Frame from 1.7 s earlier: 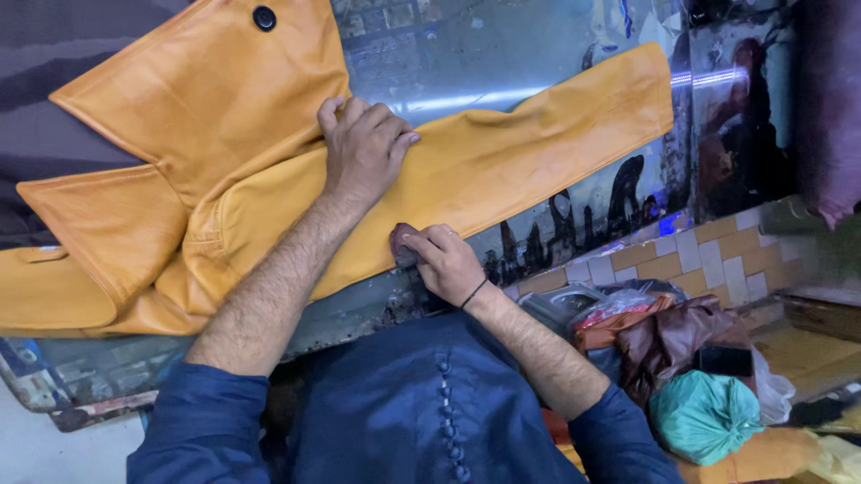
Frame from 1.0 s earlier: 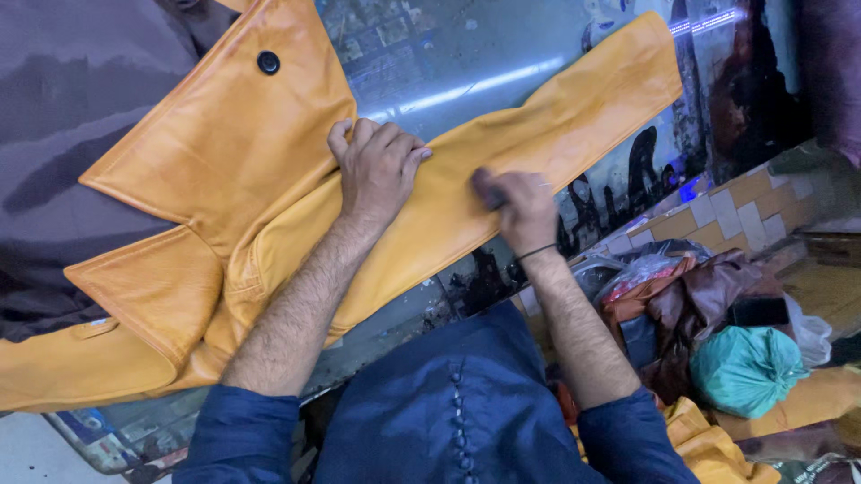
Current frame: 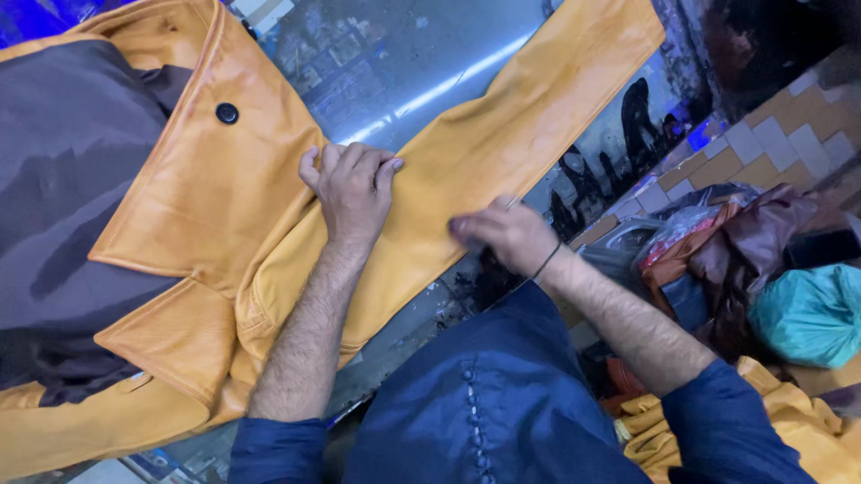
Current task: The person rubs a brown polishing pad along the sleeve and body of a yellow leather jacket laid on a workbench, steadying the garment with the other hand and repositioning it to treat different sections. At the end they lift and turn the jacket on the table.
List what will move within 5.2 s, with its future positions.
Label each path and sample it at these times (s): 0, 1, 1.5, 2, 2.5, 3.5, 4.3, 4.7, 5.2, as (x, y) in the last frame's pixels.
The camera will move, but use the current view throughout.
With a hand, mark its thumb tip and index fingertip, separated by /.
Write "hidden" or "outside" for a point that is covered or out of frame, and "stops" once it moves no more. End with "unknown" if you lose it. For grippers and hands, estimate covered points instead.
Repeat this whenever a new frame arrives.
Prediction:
yellow leather jacket: (245, 255) (253, 240) (240, 230) (237, 229) (238, 227) (238, 227) (240, 230) (239, 228) (246, 229)
brown polishing pad: (465, 231) (455, 226) (365, 273) (426, 206) (355, 218) (385, 173) (413, 232) (383, 172) (426, 150)
left hand: (398, 161)/(389, 162) (309, 257)/(285, 246) (299, 235)/(288, 239) (299, 234)/(290, 238) (295, 235)/(287, 240) (294, 232)/(283, 238) (297, 234)/(285, 238) (298, 231)/(288, 234) (298, 246)/(281, 240)
right hand: (495, 208)/(478, 200) (482, 226)/(481, 210) (398, 265)/(380, 253) (419, 251)/(401, 243) (367, 235)/(357, 226) (382, 217)/(368, 207) (440, 212)/(425, 201) (373, 215)/(364, 203) (437, 171)/(427, 151)

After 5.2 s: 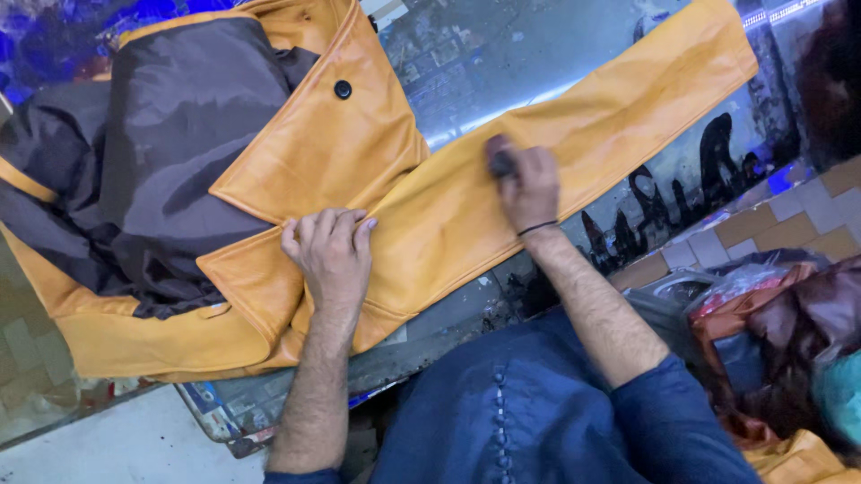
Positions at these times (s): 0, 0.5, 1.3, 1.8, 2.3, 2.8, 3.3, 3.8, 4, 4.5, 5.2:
yellow leather jacket: (330, 202) (328, 200) (329, 204) (341, 192) (336, 187) (338, 189) (338, 189) (328, 193) (326, 195) (319, 196) (325, 184)
brown polishing pad: (500, 157) (423, 231) (466, 200) (466, 241) (455, 225) (400, 293) (371, 291) (346, 272) (364, 292) (401, 286) (400, 312)
left hand: (370, 225)/(356, 217) (342, 251)/(318, 233) (353, 281)/(329, 271) (355, 278)/(312, 267) (342, 302)/(318, 289) (365, 304)/(345, 278) (358, 307)/(326, 279) (338, 296)/(300, 284) (334, 300)/(295, 292) (360, 317)/(349, 326) (363, 315)/(362, 311)
right hand: (506, 180)/(502, 158) (439, 253)/(419, 235) (461, 242)/(447, 220) (473, 238)/(474, 223) (459, 222)/(455, 203) (427, 279)/(398, 267) (405, 279)/(376, 272) (372, 271)/(348, 265) (384, 279)/(356, 282) (419, 277)/(396, 288) (420, 290)/(391, 302)

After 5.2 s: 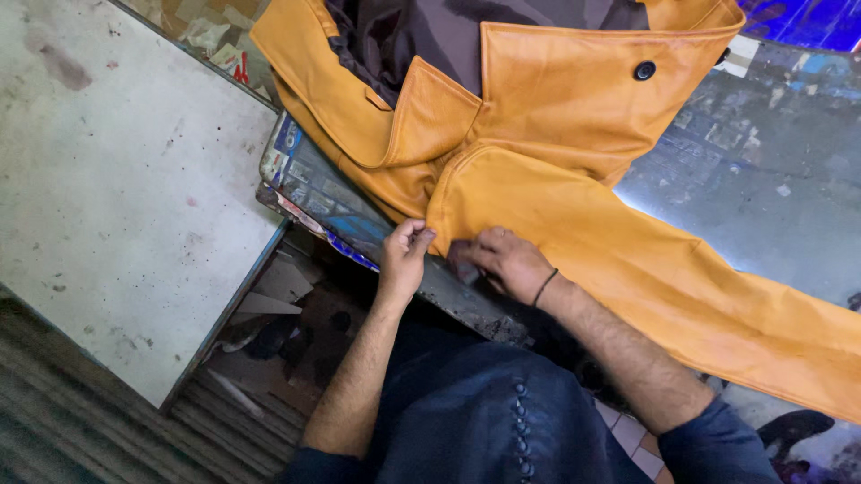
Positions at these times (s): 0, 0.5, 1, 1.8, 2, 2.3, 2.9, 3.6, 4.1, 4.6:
brown polishing pad: (463, 259) (496, 223) (463, 214) (492, 219) (547, 253) (488, 210) (620, 283) (580, 301) (567, 311) (630, 276)
left hand: (432, 229)/(434, 226) (453, 210)/(464, 182) (448, 217)/(457, 183) (438, 195)/(439, 159) (459, 180)/(459, 150) (490, 154)/(484, 144) (477, 165)/(472, 139) (452, 219)/(454, 185) (455, 241)/(442, 192) (447, 234)/(434, 191)
right hand: (491, 264)/(467, 247) (514, 243)/(501, 217) (499, 227)/(492, 197) (509, 233)/(523, 211) (541, 257)/(558, 243) (508, 225)/(520, 206) (602, 285)/(621, 278) (569, 310)/(560, 288) (570, 323)/(561, 300) (615, 301)/(630, 271)

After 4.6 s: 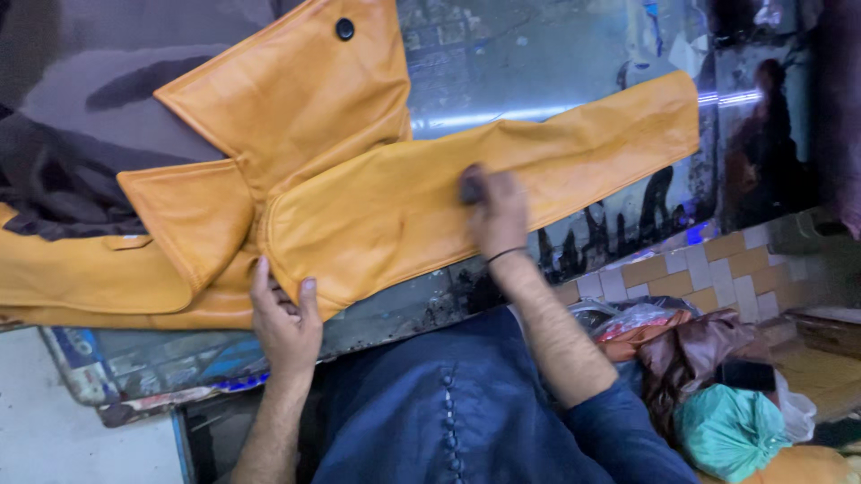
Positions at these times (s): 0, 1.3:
yellow leather jacket: (296, 151) (248, 108)
brown polishing pad: (472, 186) (657, 46)
left hand: (311, 281)/(264, 258) (126, 145)/(149, 150)
right hand: (479, 211)/(469, 183) (655, 36)/(654, 18)

